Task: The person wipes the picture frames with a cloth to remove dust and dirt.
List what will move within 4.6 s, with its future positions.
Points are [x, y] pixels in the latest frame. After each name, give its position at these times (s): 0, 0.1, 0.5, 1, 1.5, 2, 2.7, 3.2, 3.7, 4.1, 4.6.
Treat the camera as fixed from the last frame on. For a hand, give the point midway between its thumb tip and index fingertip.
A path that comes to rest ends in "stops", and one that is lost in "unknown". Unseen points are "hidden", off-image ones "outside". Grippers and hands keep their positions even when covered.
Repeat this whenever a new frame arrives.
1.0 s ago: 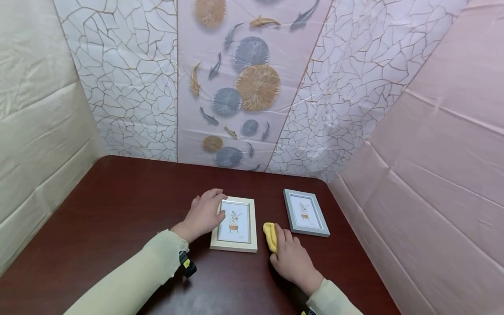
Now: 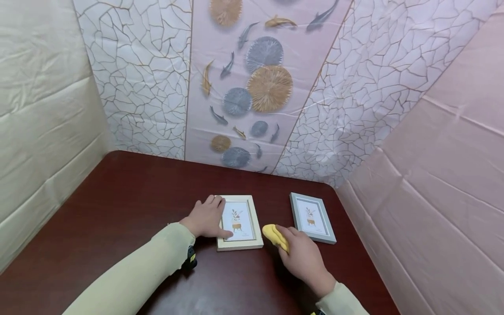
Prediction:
yellow and black cleaning cloth: [275, 238] [273, 240] [268, 246] [264, 243] [260, 240] [259, 236] [256, 225] [253, 219] [251, 214] [249, 207] [249, 203]
right hand: [281, 236] [279, 238] [274, 243] [273, 242] [267, 237] [265, 233] [263, 225] [263, 222] [262, 217] [260, 212] [261, 207]

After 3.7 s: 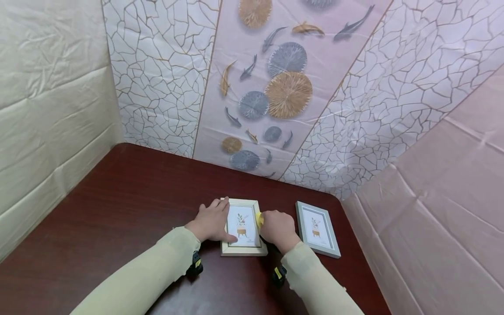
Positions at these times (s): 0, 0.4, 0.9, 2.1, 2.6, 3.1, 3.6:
yellow and black cleaning cloth: [259, 220] [257, 213] [257, 208] [266, 239] [270, 267] [246, 273] [240, 283]
right hand: [269, 224] [268, 219] [269, 214] [272, 238] [269, 247] [258, 245] [254, 259]

